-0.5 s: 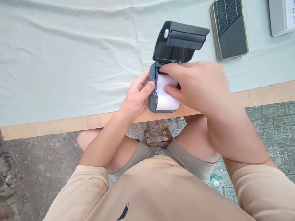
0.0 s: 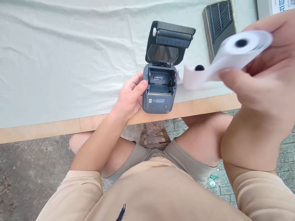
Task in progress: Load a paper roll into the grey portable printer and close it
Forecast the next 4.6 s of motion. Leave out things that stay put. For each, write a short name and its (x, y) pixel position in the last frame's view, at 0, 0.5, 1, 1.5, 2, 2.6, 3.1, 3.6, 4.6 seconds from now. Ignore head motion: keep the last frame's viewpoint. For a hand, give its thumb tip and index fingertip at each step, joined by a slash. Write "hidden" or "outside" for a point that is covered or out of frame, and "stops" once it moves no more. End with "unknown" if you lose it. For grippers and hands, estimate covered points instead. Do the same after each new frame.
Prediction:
white paper roll with small core: (237, 52) (235, 69) stops
white paper roll with wide black core: (195, 75) (195, 75) (192, 72) (172, 122) (155, 99) (163, 78) (156, 86) (158, 84) (158, 105)
left hand: (150, 77)/(156, 73) (149, 75)/(156, 73) (149, 78)/(155, 72) (150, 77)/(156, 73) (150, 78)/(155, 76) (148, 77)/(155, 75) (154, 94)/(154, 74) (156, 102)/(152, 73) (152, 84)/(158, 77)
right hand: (215, 67)/(224, 51) (233, 74)/(263, 40) (191, 72)/(195, 77) (177, 130)/(176, 91) (156, 101)/(158, 89) (158, 82)/(160, 77) (156, 100)/(160, 101) (151, 81)/(151, 58) (153, 96)/(162, 59)

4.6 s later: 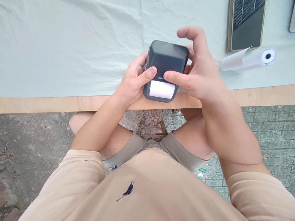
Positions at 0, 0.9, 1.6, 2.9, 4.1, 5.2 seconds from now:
grey portable printer: (166, 71) (164, 64) (163, 66) (163, 63) (160, 65) (165, 65)
white paper roll with small core: (253, 60) (253, 60) (253, 60) (253, 60) (171, 60) (168, 64)
white paper roll with wide black core: (162, 90) (166, 61) (166, 66) (199, 63) stops
left hand: (158, 64)/(165, 59) (143, 42)/(155, 50) (157, 65)/(159, 51) (152, 57)/(159, 45) (154, 57)/(158, 47) (161, 82)/(154, 40)
right hand: (158, 79)/(173, 38) (216, 25)/(195, 57) (170, 69)/(172, 68) (272, 60)/outside (166, 65)/(159, 54) unknown

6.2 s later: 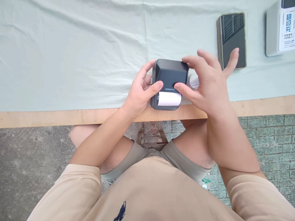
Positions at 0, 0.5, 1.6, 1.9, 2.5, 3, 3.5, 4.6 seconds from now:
white paper roll with small core: (169, 99) (171, 98) (172, 81) (181, 77) (242, 82) stops
white paper roll with wide black core: (194, 81) (194, 81) (194, 81) (194, 81) (194, 81) (203, 76) (176, 88) (172, 79)
left hand: (160, 77)/(158, 62) (154, 67)/(156, 57) (164, 80)/(161, 59) (165, 80)/(161, 57) (163, 77)/(159, 56) (164, 77)/(160, 57) (163, 77)/(159, 57) (167, 96)/(159, 56)
right hand: (172, 82)/(179, 63) (182, 83)/(198, 63) (177, 79)/(174, 81) (183, 82)/(179, 77) (237, 83)/(255, 65) (200, 81)/(207, 82) (172, 93)/(170, 85) (227, 44)/(212, 18)

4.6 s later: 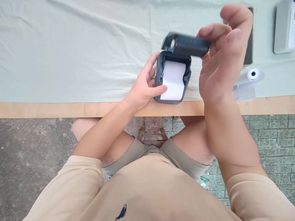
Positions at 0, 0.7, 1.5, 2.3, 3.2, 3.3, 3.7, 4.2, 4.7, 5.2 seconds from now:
white paper roll with small core: (248, 77) (248, 77) (248, 77) hidden (270, 71) (247, 70) (180, 69) (174, 74) (172, 95) (174, 94)
white paper roll with wide black core: (174, 74) (171, 93) (173, 72) (225, 70) (206, 80) stops
left hand: (169, 90)/(162, 51) (155, 63)/(161, 54) (162, 71)/(163, 52) (164, 71)/(161, 55) (165, 70)/(161, 53) (167, 70)/(163, 54) (165, 70)/(163, 55) (166, 93)/(161, 53) (164, 97)/(160, 55) (165, 79)/(163, 56)
right hand: (232, 36)/(217, 9) (172, 76)/(179, 52) (178, 73)/(172, 70) (209, 83)/(214, 73) (252, 78)/(258, 65) unknown

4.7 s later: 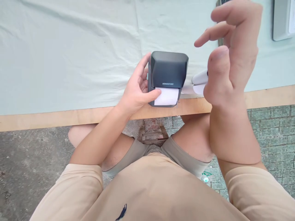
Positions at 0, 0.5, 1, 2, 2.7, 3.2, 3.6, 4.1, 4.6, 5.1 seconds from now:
grey portable printer: (167, 79) (166, 79) (167, 80) (165, 75) (164, 75) (165, 77) (166, 76) (165, 73) (165, 77) (167, 77)
white paper roll with small core: (166, 96) (167, 95) (168, 97) (169, 72) (213, 71) (250, 70) stops
white paper roll with wide black core: (200, 79) (200, 79) (200, 79) (200, 79) (200, 79) (200, 79) (193, 79) (163, 83) (159, 72) (167, 76)
left hand: (158, 98)/(151, 54) (156, 81)/(154, 54) (144, 70)/(151, 54) (155, 82)/(155, 50) (151, 81)/(150, 52) (152, 78)/(152, 52) (151, 78)/(152, 52) (153, 78)/(152, 53) (154, 78)/(153, 54) (161, 93)/(152, 54)
right hand: (212, 54)/(199, 19) (165, 80)/(167, 60) (175, 77)/(172, 61) (171, 78)/(169, 70) unknown

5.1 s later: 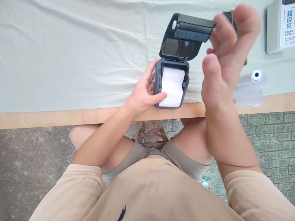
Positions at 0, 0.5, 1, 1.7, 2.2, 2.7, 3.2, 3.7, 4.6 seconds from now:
white paper roll with small core: (250, 79) (250, 79) (250, 79) (250, 79) (250, 79) (250, 79) (250, 79) (257, 84) (179, 75)
white paper roll with wide black core: (173, 80) (172, 99) (171, 100) (173, 77) (174, 81) (221, 73) (208, 80) (208, 80) hidden
left hand: (166, 96)/(158, 59) (164, 93)/(159, 59) (153, 73)/(157, 59) (160, 80)/(159, 58) (161, 85)/(161, 61) (161, 83)/(160, 62) (164, 82)/(160, 60) stops
right hand: (205, 58)/(217, 23) (169, 87)/(174, 62) (176, 80)/(173, 61) (187, 68)/(185, 51) (176, 83)/(178, 81) (209, 84)/(215, 74) (260, 76)/(267, 57) (234, 91)/(250, 60) (179, 79)/(176, 72)

